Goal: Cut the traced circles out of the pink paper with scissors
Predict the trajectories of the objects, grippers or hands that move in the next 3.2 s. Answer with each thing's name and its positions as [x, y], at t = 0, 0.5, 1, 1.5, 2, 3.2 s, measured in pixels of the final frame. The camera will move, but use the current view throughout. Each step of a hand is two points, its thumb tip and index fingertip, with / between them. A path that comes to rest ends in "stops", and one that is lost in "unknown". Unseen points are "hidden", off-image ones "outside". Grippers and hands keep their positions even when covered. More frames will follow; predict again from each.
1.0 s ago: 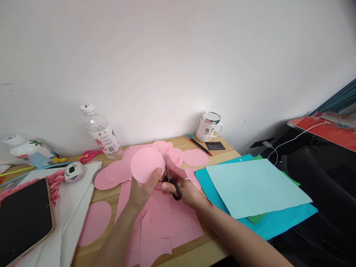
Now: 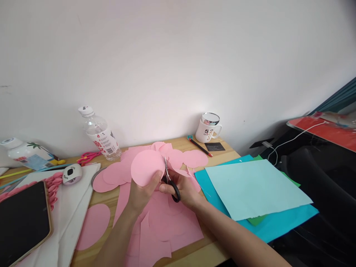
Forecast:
black-handled scissors: [169, 180] [169, 181] [169, 182] [169, 180] [169, 180] [201, 164]
pink paper circle: [147, 168] [147, 168] [147, 165] [149, 167] [149, 166] [127, 158]
pink paper offcut: [181, 171] [179, 169] [181, 170] [185, 171] [185, 171] [177, 183]
left hand: [162, 173]/[157, 165] [161, 171]/[159, 171] [158, 169]/[156, 166] [162, 173]/[158, 166] [159, 170]/[158, 173] [139, 158]/[144, 170]
right hand: [157, 189]/[156, 179] [158, 188]/[162, 187] [157, 187]/[161, 188] [158, 188]/[160, 187] [157, 186]/[163, 188] [191, 154]/[186, 157]

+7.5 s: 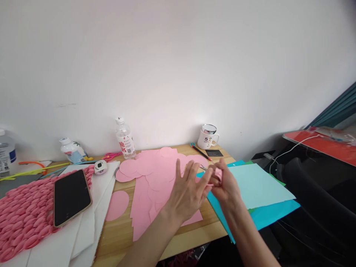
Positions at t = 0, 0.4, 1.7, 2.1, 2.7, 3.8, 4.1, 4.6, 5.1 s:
pink paper offcut: [216, 177] [242, 173] stops
pink sheet with traced circles: [156, 194] [156, 194] [156, 194] [156, 194] [156, 194] [156, 194] [156, 194] [156, 194] [163, 197]
right hand: [216, 156]/[219, 170] [246, 157]/[242, 154] [216, 165]/[213, 162] [211, 174]/[208, 170] [210, 165]/[209, 163] [203, 169]/[206, 171] [203, 167]/[205, 171] [199, 165]/[200, 170] [198, 165]/[198, 167]

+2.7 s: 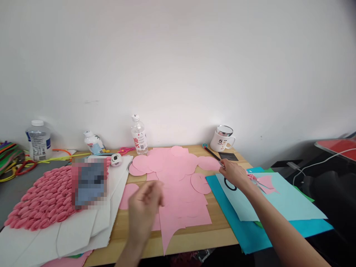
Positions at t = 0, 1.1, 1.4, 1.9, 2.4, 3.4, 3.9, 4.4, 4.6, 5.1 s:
pink sheet with traced circles: [175, 194] [175, 194] [175, 194] [175, 194] [174, 192] [170, 169] [182, 175] [199, 197] [207, 190] [232, 169]
right hand: [222, 167]/[221, 165] [215, 171]/[217, 173] [215, 169]/[216, 173] [210, 166]/[210, 171] [209, 167]/[209, 168] [207, 167]/[205, 165] [199, 159]/[192, 168] [207, 177]/[194, 169] [222, 172]/[206, 164] [248, 153]/[231, 141]

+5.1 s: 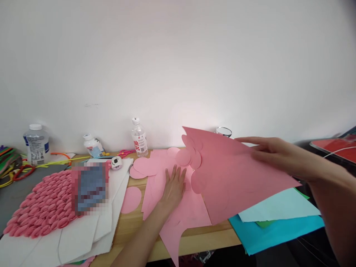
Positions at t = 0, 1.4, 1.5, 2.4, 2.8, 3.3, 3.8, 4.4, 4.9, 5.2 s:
black-handled scissors: [224, 188] [224, 188] [224, 188] [229, 158] [209, 172] [189, 189] [185, 185] [190, 180] stops
pink sheet with traced circles: [234, 172] [174, 143] [172, 143] [171, 162] [171, 160] [166, 159] [169, 159] [172, 161] [170, 163] [168, 162]
left hand: [183, 183]/[186, 171] [182, 170]/[184, 169] [181, 167]/[182, 166] [174, 165]/[179, 165] [168, 163]/[176, 163] [162, 163]/[180, 167] [168, 167]/[179, 179] [181, 170]/[181, 182] [180, 170]/[175, 180] [179, 171]/[177, 173]
right hand: [249, 156]/[232, 143] [199, 154]/[196, 146] [206, 159]/[201, 154] [237, 160]/[228, 154] [227, 180]/[202, 167] [185, 189]/[181, 183] [177, 188]/[175, 183] [180, 180]/[180, 178] [176, 184]/[177, 185] [177, 184]/[180, 184]

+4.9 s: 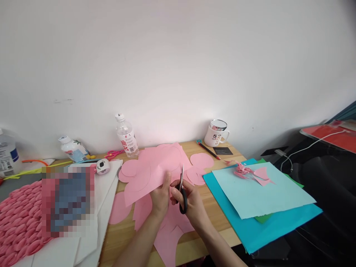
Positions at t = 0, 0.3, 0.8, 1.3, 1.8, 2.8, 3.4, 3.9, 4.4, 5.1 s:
black-handled scissors: [182, 190] [183, 188] [181, 191] [185, 189] [185, 187] [187, 186] [187, 186] [190, 184] stops
left hand: [173, 172]/[169, 183] [172, 173]/[170, 174] [175, 174]/[173, 178] [181, 177]/[176, 175] [180, 175]/[179, 192] [182, 178]/[178, 189] [182, 177]/[176, 189] [183, 177]/[182, 190] [183, 177]/[182, 191] [183, 178]/[183, 187]
right hand: [169, 189]/[170, 189] [170, 189]/[174, 188] [169, 190]/[173, 192] [171, 192]/[179, 190] [173, 187]/[178, 189] [174, 186]/[181, 185] [175, 185]/[180, 187] [176, 185]/[183, 183] [177, 183]/[186, 185] [179, 180]/[190, 183]

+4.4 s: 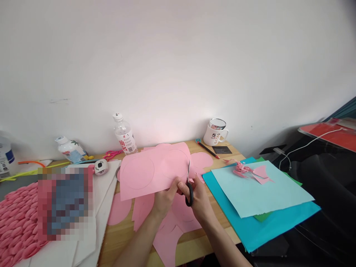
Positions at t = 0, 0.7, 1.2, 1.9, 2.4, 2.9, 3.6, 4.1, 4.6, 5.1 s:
left hand: [182, 177]/[181, 191] [182, 178]/[182, 187] [182, 177]/[182, 190] [181, 178]/[181, 171] [181, 178]/[182, 178] [183, 177]/[185, 189] [181, 176]/[182, 170] [182, 177]/[181, 170] [182, 177]/[182, 173] [179, 177]/[177, 171]
right hand: [176, 183]/[185, 184] [177, 180]/[189, 183] [177, 180]/[188, 182] [177, 185]/[185, 176] [177, 185]/[184, 175] [177, 183]/[185, 175] [176, 192]/[183, 172] [176, 190]/[184, 172] [178, 187]/[185, 174] [178, 189]/[186, 175]

